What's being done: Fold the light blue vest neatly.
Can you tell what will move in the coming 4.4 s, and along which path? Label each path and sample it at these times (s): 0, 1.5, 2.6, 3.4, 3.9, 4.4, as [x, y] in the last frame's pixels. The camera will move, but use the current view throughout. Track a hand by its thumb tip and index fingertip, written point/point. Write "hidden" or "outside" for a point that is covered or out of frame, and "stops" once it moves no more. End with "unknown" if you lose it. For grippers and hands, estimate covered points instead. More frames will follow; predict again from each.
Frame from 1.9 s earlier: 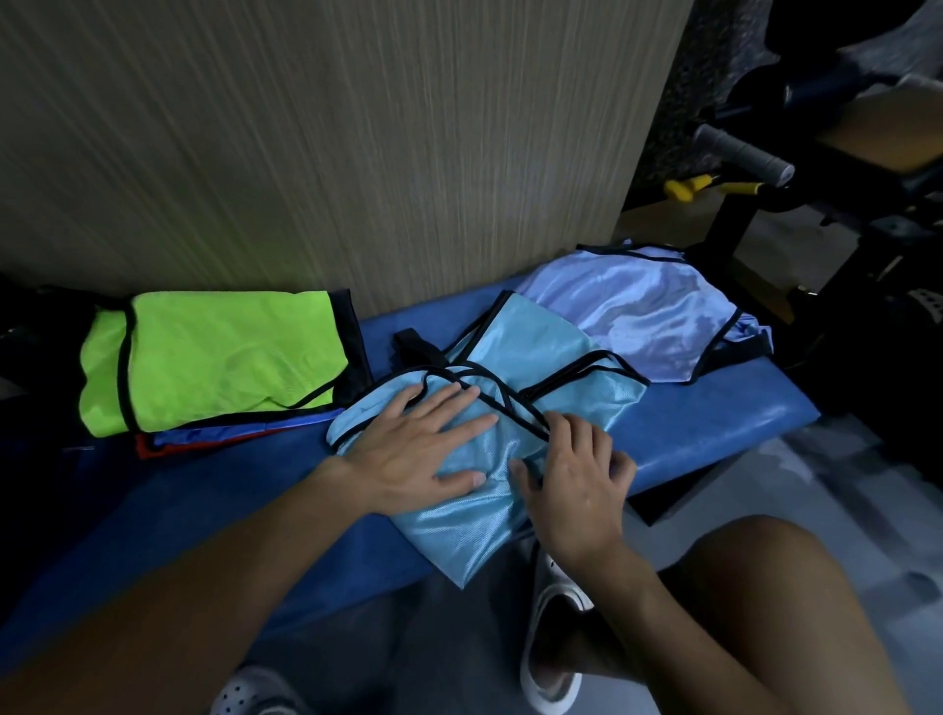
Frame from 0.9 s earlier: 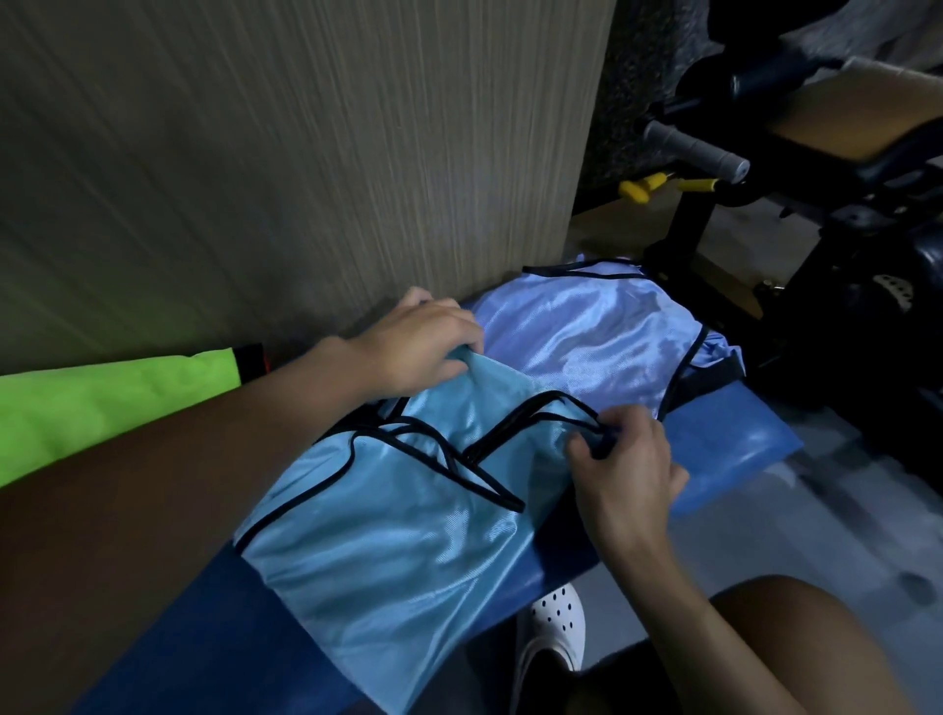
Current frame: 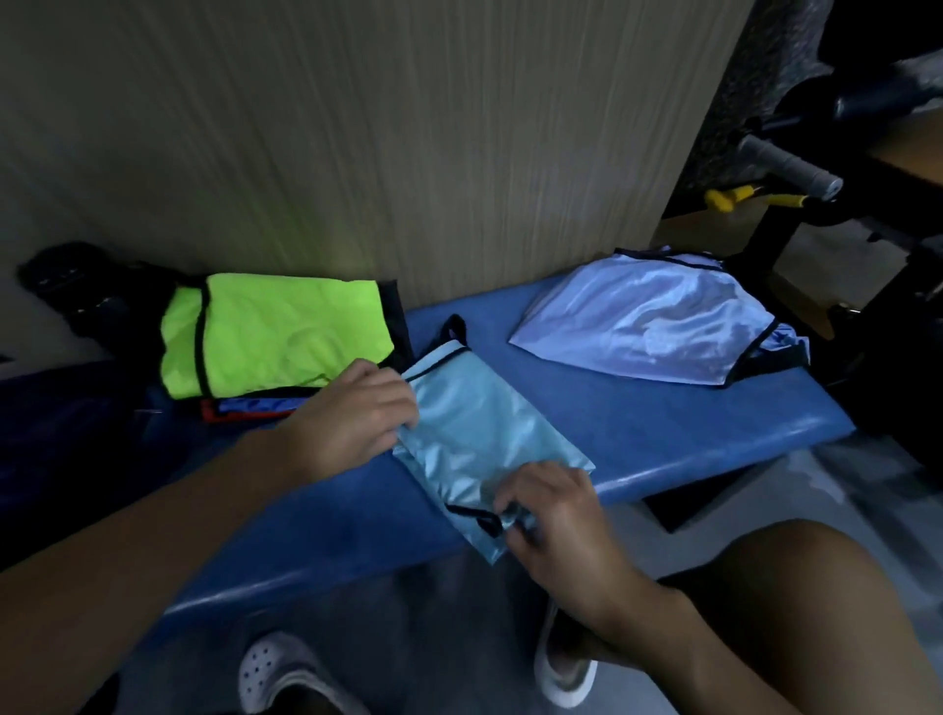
light blue vest: [479, 435] [520, 454] [520, 475] [410, 416] [282, 330] [284, 333]
left hand: [396, 432]/[405, 430] [448, 394]/[453, 390] [477, 463]/[467, 431] [346, 387]/[322, 336] [217, 273]/[221, 236] [260, 333]/[265, 288]
right hand: [511, 531]/[492, 509] [558, 441]/[563, 397] [545, 456]/[589, 374] [469, 375]/[493, 301] [329, 288]/[356, 235] [291, 308]/[302, 284]

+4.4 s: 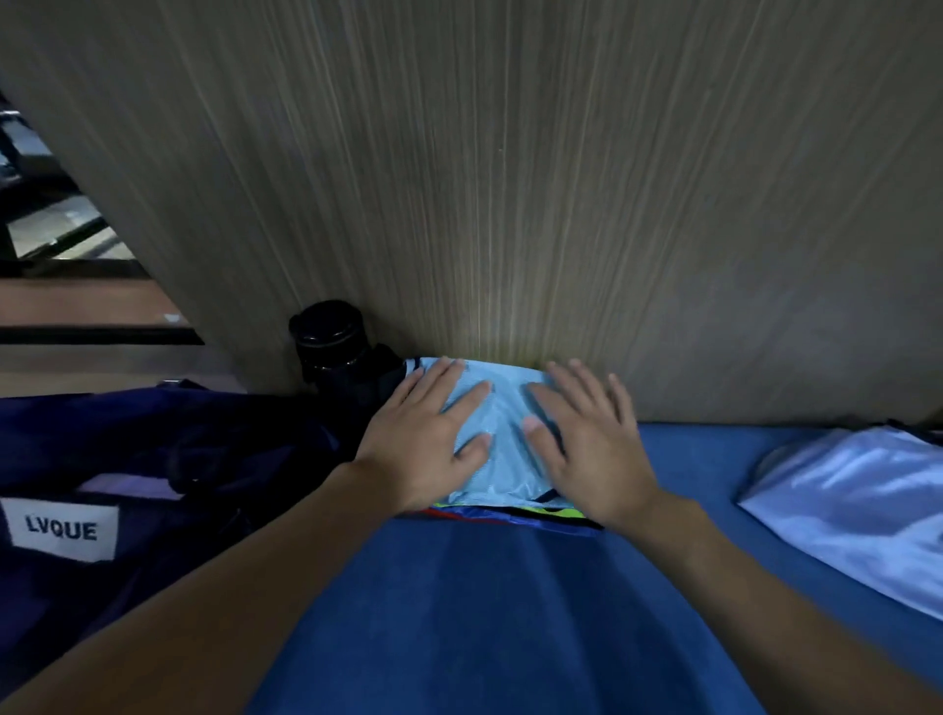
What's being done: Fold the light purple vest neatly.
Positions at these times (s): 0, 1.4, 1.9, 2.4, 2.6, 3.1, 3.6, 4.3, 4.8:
light blue vest: [501, 435] [458, 428] stops
light purple vest with black trim: [866, 509] [866, 509] [867, 493] [830, 537] [821, 557] [764, 581] [728, 576] [672, 534] [664, 508]
left hand: [484, 433]/[485, 377] [782, 524]/[762, 490] [773, 454]/[781, 462] [629, 520]/[643, 535] [661, 560]/[667, 580] outside/[942, 578] outside [845, 444]/[904, 491] [695, 493]/[703, 534]
right hand: [529, 417]/[528, 384] outside outside [853, 579]/[851, 601] [845, 617]/[845, 643] outside outside [892, 646]/outside outside

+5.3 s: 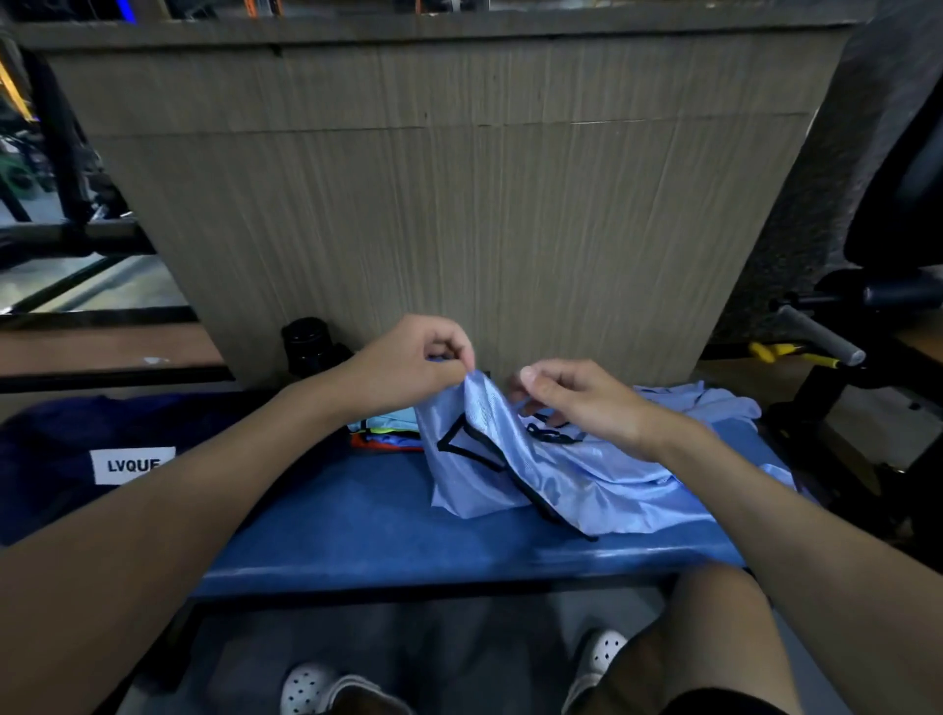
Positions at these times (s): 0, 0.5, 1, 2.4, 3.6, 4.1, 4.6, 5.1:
light purple vest with black trim: [538, 464] [543, 449] [584, 451] [501, 497] [458, 475] [468, 505] [457, 480] [467, 512]
left hand: [457, 374]/[472, 378] [459, 370]/[469, 380] [549, 378]/[546, 391] [420, 309]/[425, 327] [390, 338]/[396, 338] [458, 385]/[452, 396] [404, 342]/[402, 356] [433, 330]/[438, 316]
right hand: [519, 373]/[508, 393] [524, 344]/[521, 360] [576, 317]/[577, 351] [483, 419]/[500, 427] [505, 394]/[523, 422] [485, 382]/[494, 405] [525, 378]/[568, 408] [505, 403]/[462, 367]

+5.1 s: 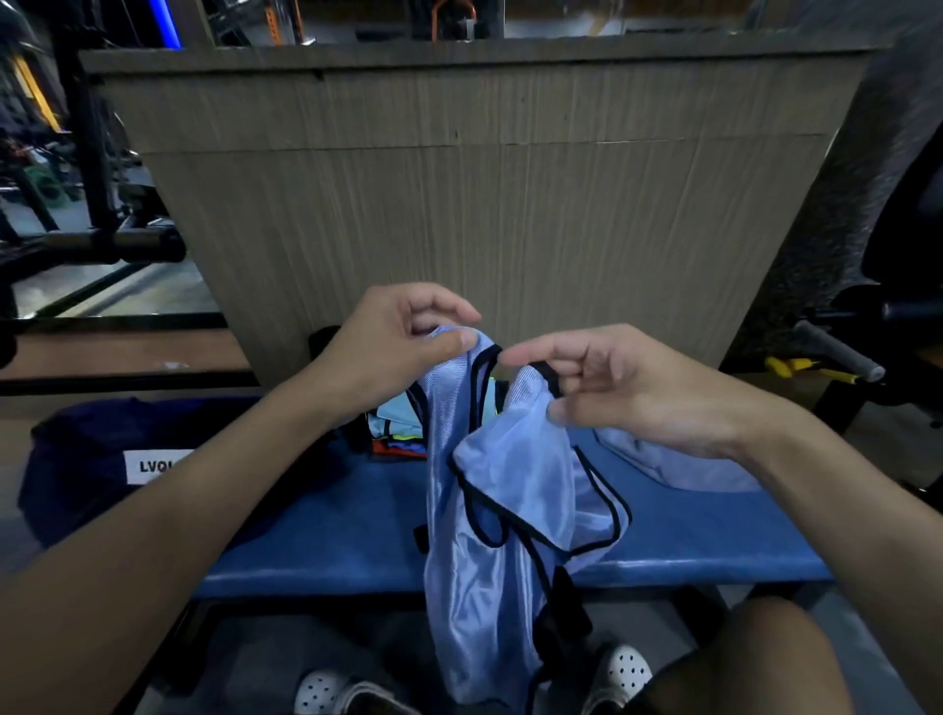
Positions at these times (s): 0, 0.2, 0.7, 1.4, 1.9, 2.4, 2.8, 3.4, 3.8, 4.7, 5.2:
light purple vest with black trim: [501, 516] [500, 519] [491, 500] [529, 496] [626, 525] [558, 556] [514, 545] [518, 549] [521, 549] [536, 538] [528, 538]
left hand: [470, 340]/[474, 326] [474, 340]/[467, 335] [489, 341]/[478, 337] [548, 392]/[524, 382] [621, 394]/[614, 391] [550, 393]/[548, 389] [510, 386]/[517, 382] [523, 418]/[519, 406] [525, 417]/[520, 407] [515, 398]/[493, 377] [516, 435]/[514, 386]
right hand: [541, 411]/[501, 376] [521, 399]/[516, 404] [491, 358]/[492, 377] [567, 336]/[564, 356] [677, 364]/[676, 395] [616, 371]/[635, 395] [556, 433]/[562, 442] [552, 430]/[553, 438] [554, 431]/[547, 442] [580, 445]/[582, 413] [517, 372]/[527, 381]

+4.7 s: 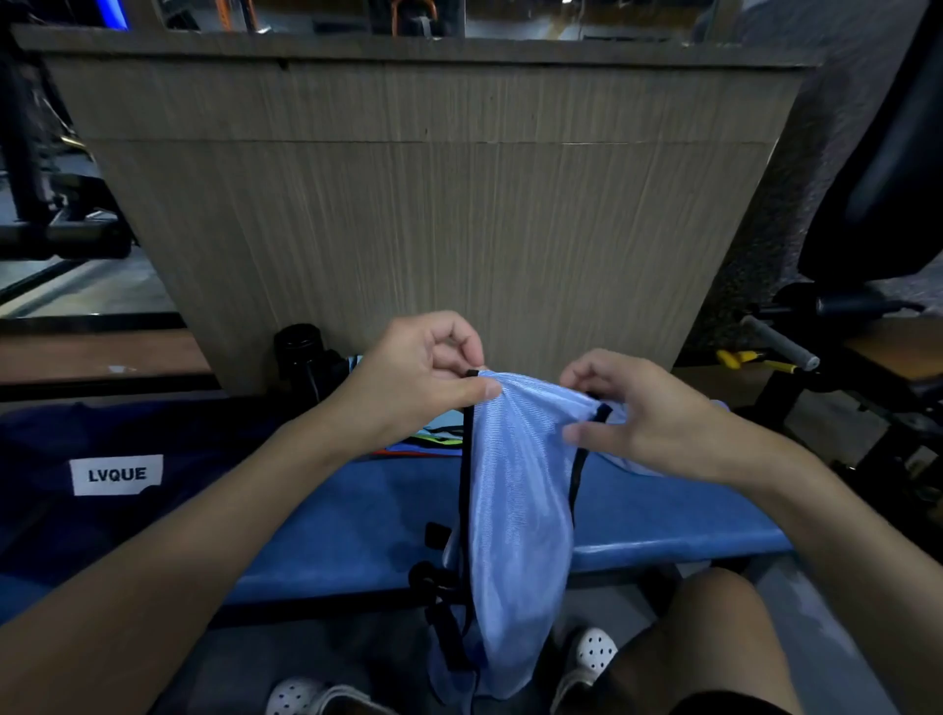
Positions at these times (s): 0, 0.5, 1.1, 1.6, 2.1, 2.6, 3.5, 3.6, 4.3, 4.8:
light purple vest with black trim: [516, 523] [508, 525] [531, 514] [522, 504] [466, 392] [580, 458] [572, 478] [543, 475] [502, 476] [499, 468]
left hand: [493, 389]/[471, 369] [494, 425]/[490, 378] [486, 431]/[492, 443] [482, 485]/[466, 501] [469, 297]/[470, 292] [601, 402]/[596, 402] [556, 446]/[559, 451] [510, 441]/[512, 450] [379, 500]/[373, 482] [377, 493]/[384, 492]
right hand: [555, 433]/[557, 403] [495, 363]/[505, 373] [542, 348]/[539, 359] [571, 317]/[559, 280] [661, 300]/[671, 267] [719, 392]/[727, 370] [600, 436]/[597, 431] [561, 433]/[553, 431] [429, 485]/[424, 457] [447, 482]/[437, 479]

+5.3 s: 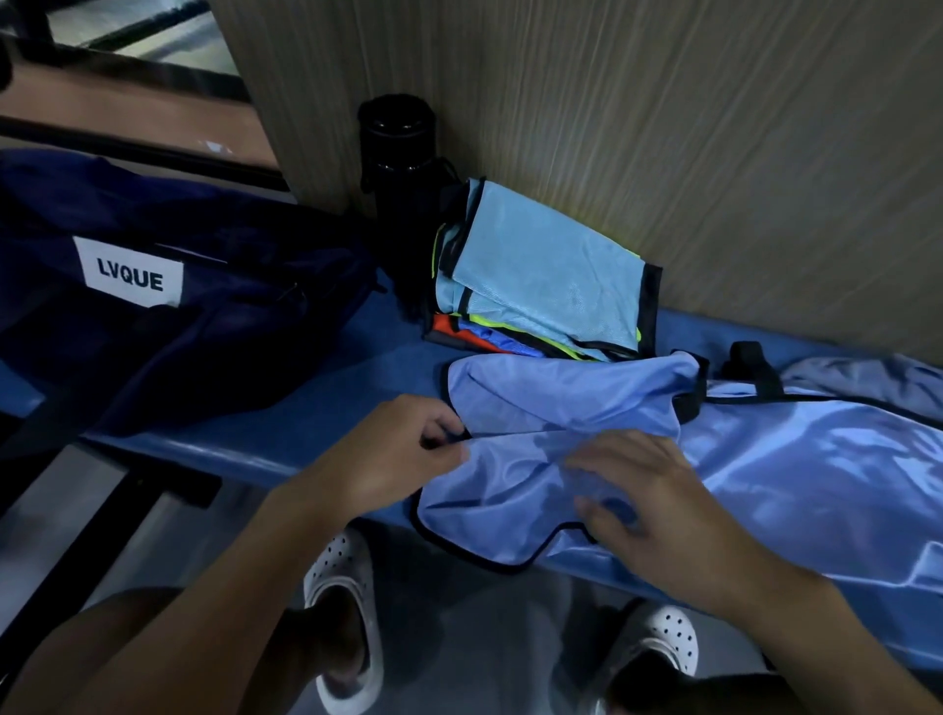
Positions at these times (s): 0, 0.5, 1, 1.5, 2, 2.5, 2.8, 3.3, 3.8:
light purple vest with black trim: [707, 472] [710, 471] [746, 477] [750, 466] [740, 452] [740, 463] [725, 457] [725, 449] [674, 512]
left hand: [467, 448]/[466, 433] [448, 400]/[418, 435] [468, 386]/[490, 389] [550, 425]/[554, 417] [496, 401]/[523, 394] [524, 447]/[571, 457] [456, 395]/[486, 391] [462, 381]/[481, 367] [414, 377]/[446, 363]
right hand: [579, 503]/[559, 468] [558, 592]/[555, 517] [629, 483]/[588, 478] [567, 414]/[567, 411] [615, 480]/[607, 486] [555, 468]/[539, 407] [577, 495]/[577, 479] [647, 516]/[659, 509] [608, 433]/[610, 426]

